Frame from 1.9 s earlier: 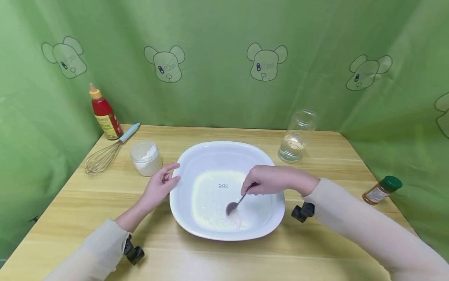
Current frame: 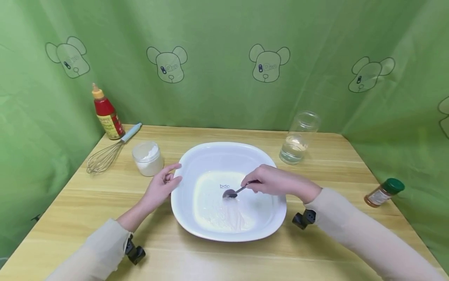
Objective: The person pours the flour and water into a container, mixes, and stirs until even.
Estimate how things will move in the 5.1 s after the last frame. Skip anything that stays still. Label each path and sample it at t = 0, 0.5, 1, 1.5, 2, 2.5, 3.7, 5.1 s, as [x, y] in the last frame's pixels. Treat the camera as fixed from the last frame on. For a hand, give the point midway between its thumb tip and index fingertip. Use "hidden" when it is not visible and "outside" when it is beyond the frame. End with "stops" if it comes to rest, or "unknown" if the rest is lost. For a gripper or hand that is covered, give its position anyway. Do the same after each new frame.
dark brown spoon: [239, 190] [250, 209] [248, 212] [247, 211] [243, 198] [247, 192] [246, 200] [245, 198]
right hand: [256, 188] [266, 198] [265, 200] [264, 198] [260, 192] [265, 185] [264, 191] [262, 189]

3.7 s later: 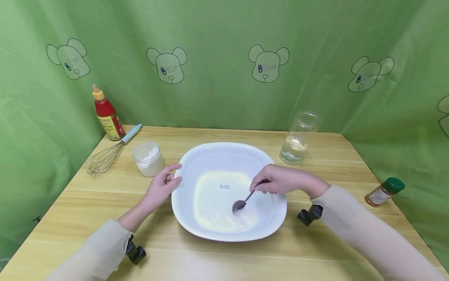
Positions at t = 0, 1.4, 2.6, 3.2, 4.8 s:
dark brown spoon: [246, 200] [245, 198] [242, 197] [247, 183] [255, 200]
right hand: [264, 190] [262, 189] [260, 191] [267, 178] [272, 187]

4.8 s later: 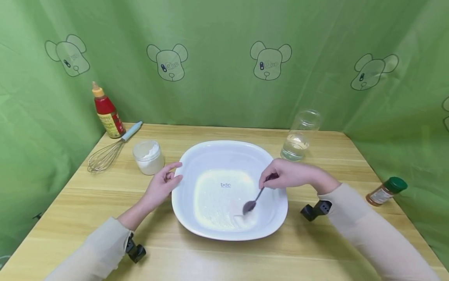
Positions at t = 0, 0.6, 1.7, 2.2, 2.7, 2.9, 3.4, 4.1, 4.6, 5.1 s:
dark brown spoon: [256, 199] [245, 195] [248, 159] [267, 139] [272, 135] [277, 137] [288, 150] [300, 163] [306, 167] [307, 177]
right hand: [273, 187] [263, 183] [276, 153] [294, 142] [299, 150] [302, 154] [311, 164] [314, 172] [315, 177] [318, 186]

